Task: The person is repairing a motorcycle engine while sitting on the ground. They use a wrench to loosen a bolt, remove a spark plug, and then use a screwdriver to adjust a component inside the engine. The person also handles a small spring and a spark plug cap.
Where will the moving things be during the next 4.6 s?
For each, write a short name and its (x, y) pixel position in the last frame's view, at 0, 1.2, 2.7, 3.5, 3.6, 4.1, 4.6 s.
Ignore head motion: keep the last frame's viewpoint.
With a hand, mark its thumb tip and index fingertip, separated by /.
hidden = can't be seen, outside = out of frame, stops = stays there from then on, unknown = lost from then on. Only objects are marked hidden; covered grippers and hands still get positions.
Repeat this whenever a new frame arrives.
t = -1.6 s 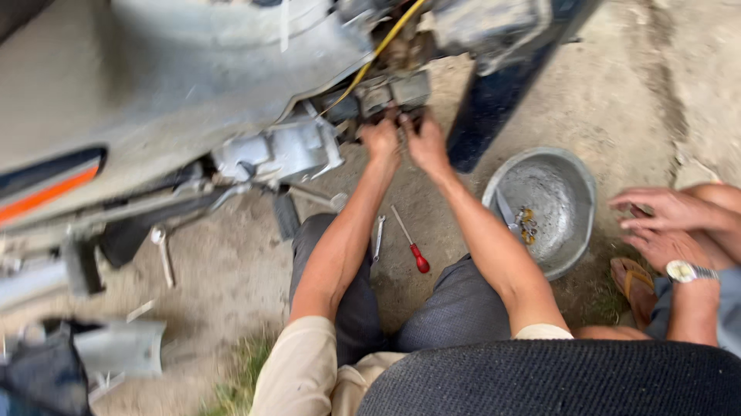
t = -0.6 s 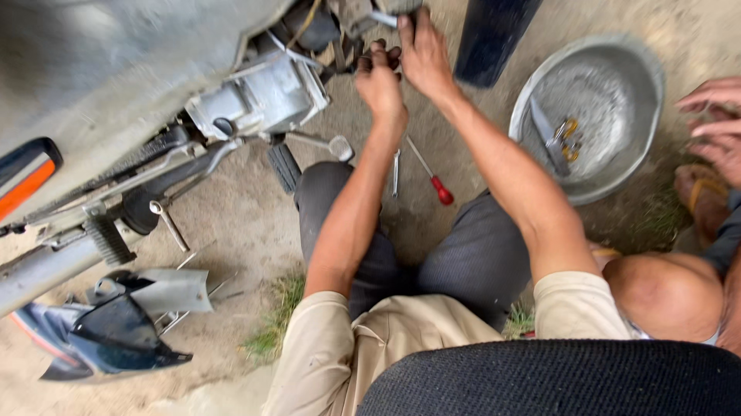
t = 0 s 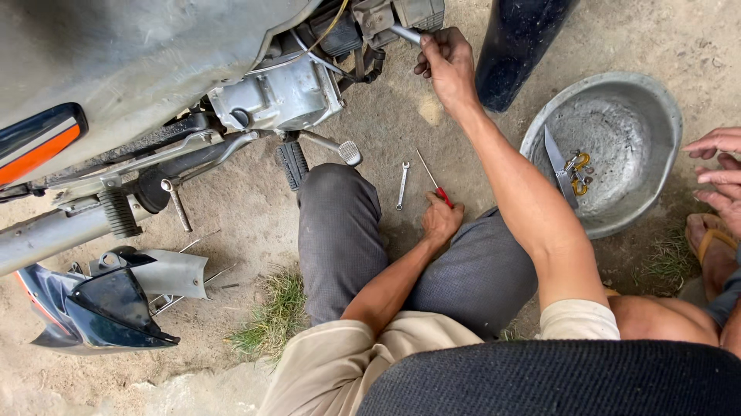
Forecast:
short red-handled screwdriver: (439, 191) (343, 106) (367, 101) (368, 98) (363, 96) (374, 92) (391, 49)
left hand: (457, 204)/(438, 201) (310, 123)/(316, 123) (359, 131)/(350, 112) (373, 120)/(357, 108) (369, 113)/(351, 102) (403, 85)/(389, 85) (424, 24)/(394, 54)
right hand: (427, 40)/(425, 41) (413, 57)/(424, 33) (415, 56)/(421, 34) (416, 48)/(419, 34) (416, 48)/(419, 34) (415, 43)/(418, 36) (418, 40)/(420, 40)

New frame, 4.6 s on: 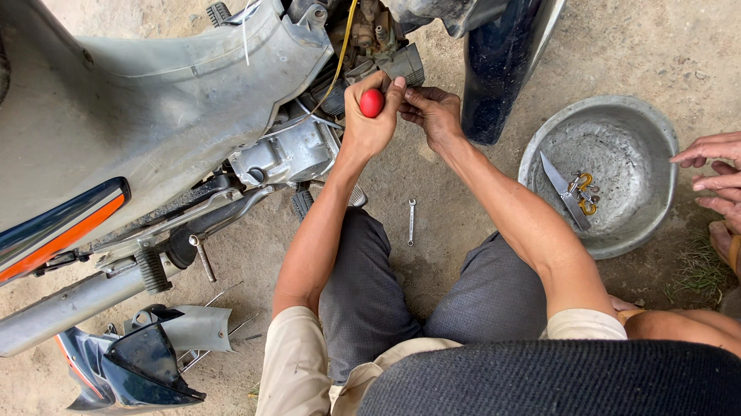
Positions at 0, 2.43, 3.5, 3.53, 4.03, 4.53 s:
short red-handled screwdriver: (372, 102) (442, 196) stops
long screwdriver with blue and amber handle: hidden hidden (426, 238) (433, 231) (457, 213) (428, 210)
metal T-handle wrench: hidden hidden (583, 356) (583, 356) (570, 392) outside
left hand: (401, 79)/(379, 105) (431, 215)/(422, 212) (412, 157)/(405, 142) (399, 160)/(387, 140) (456, 187)/(460, 203) (417, 169)/(432, 190)
right hand: (404, 91)/(407, 91) outside (451, 333)/(462, 327) (457, 330)/(467, 328) (570, 382)/(561, 390) outside

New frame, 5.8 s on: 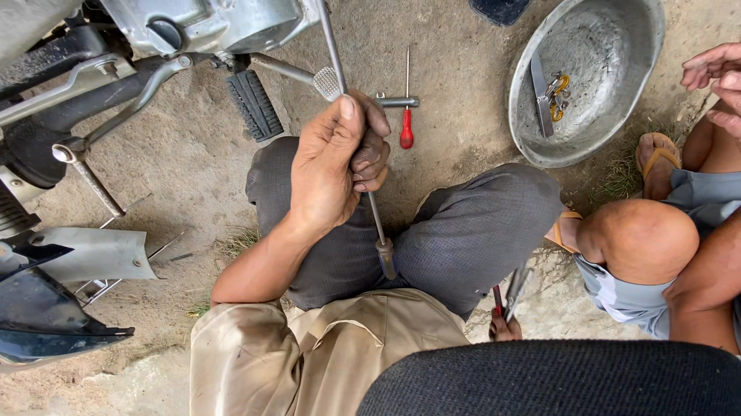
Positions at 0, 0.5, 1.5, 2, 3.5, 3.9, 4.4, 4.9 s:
long screwdriver with blue and amber handle: (357, 139) (366, 138) (438, 60) (438, 49) (418, 45) (418, 41) (422, 30) (418, 25)
metal T-handle wrench: (518, 289) (466, 85) (460, 99) stops
red and black pliers: (498, 305) (419, 66) stops
steel-handled screwdriver: (508, 303) (460, 89) (437, 73) stops
left hand: (352, 105)/(379, 133) (359, 71)/(394, 93) outside outside outside outside outside outside
right hand: (699, 94)/(686, 61) (482, 98)/(480, 102) (432, 192)/(415, 177) (432, 186)/(412, 172) (415, 182)/(401, 186) (417, 174)/(395, 184) (414, 174)/(397, 183) (411, 165)/(392, 178)

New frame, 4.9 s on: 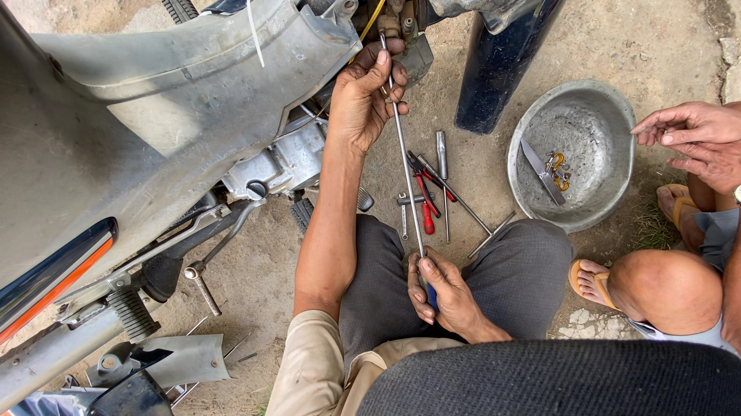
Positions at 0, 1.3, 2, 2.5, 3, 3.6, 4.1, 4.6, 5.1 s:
long screwdriver with blue and amber handle: (408, 172) (401, 211) (395, 204) (408, 196) (413, 194) stops
left hand: (388, 55)/(403, 48) (388, 47)/(388, 57) (385, 42)/(379, 47) (385, 44)/(380, 46) (385, 43)/(383, 45) (383, 42)/(377, 46) stops
right hand: (422, 260)/(411, 271) (401, 240)/(399, 249) (398, 246)/(394, 251) (407, 237)/(407, 242) (419, 232)/(405, 239) (416, 230)/(413, 229) (420, 235)/(410, 238) (413, 239)/(417, 241) (415, 235)/(418, 236)

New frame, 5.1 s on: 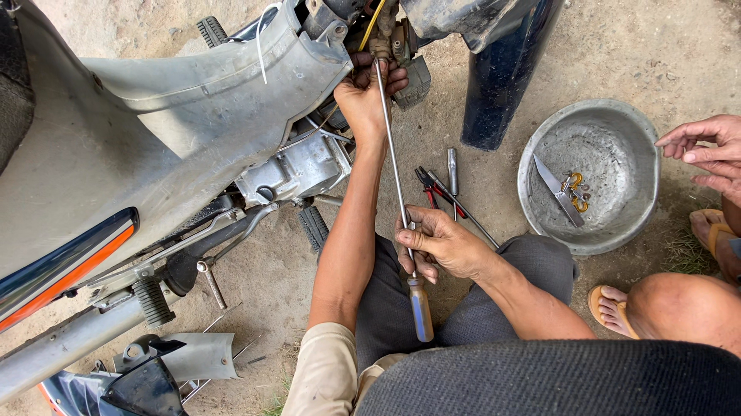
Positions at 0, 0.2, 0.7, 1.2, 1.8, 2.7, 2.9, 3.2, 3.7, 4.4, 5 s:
long screwdriver with blue and amber handle: (401, 200) (401, 200) (384, 199) (380, 196) (380, 196) (380, 197) (380, 197) (380, 196) (388, 198) (402, 197) (401, 191)
left hand: (382, 60)/(375, 61) (381, 60)/(373, 61) (380, 59)/(373, 60) (381, 57)/(368, 46) stops
right hand: (397, 236)/(402, 238) (398, 235)/(402, 237) (385, 242)/(385, 242) (376, 242)/(382, 245) (378, 245)/(384, 249) (383, 252)/(382, 252) (385, 251)/(380, 260) (386, 249)/(380, 254) (390, 247)/(386, 248) (394, 235)/(400, 242) (408, 228)/(386, 234)

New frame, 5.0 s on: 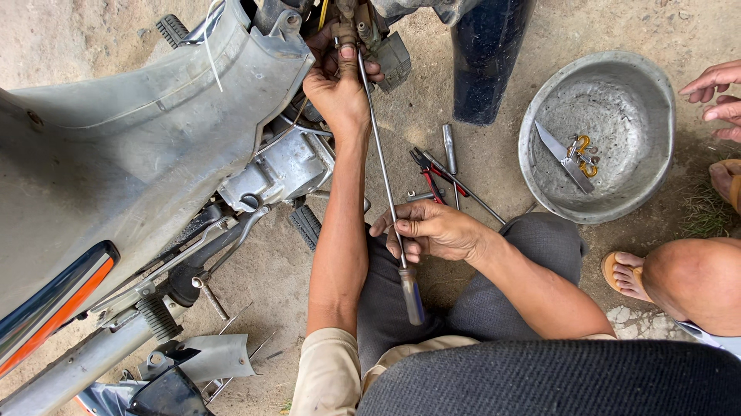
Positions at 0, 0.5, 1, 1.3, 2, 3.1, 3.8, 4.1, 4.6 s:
long screwdriver with blue and amber handle: (388, 188) (391, 198) (390, 196) (392, 198) (400, 208) (382, 198) (373, 205) (372, 206) (366, 206)
right hand: (398, 228)/(376, 235) (402, 233)/(389, 234) (399, 236)/(389, 241) (401, 236)/(395, 240) (398, 241)/(406, 241) (389, 232)/(394, 239) (382, 252)/(383, 251) (379, 253)/(378, 250) (378, 256)/(367, 258)

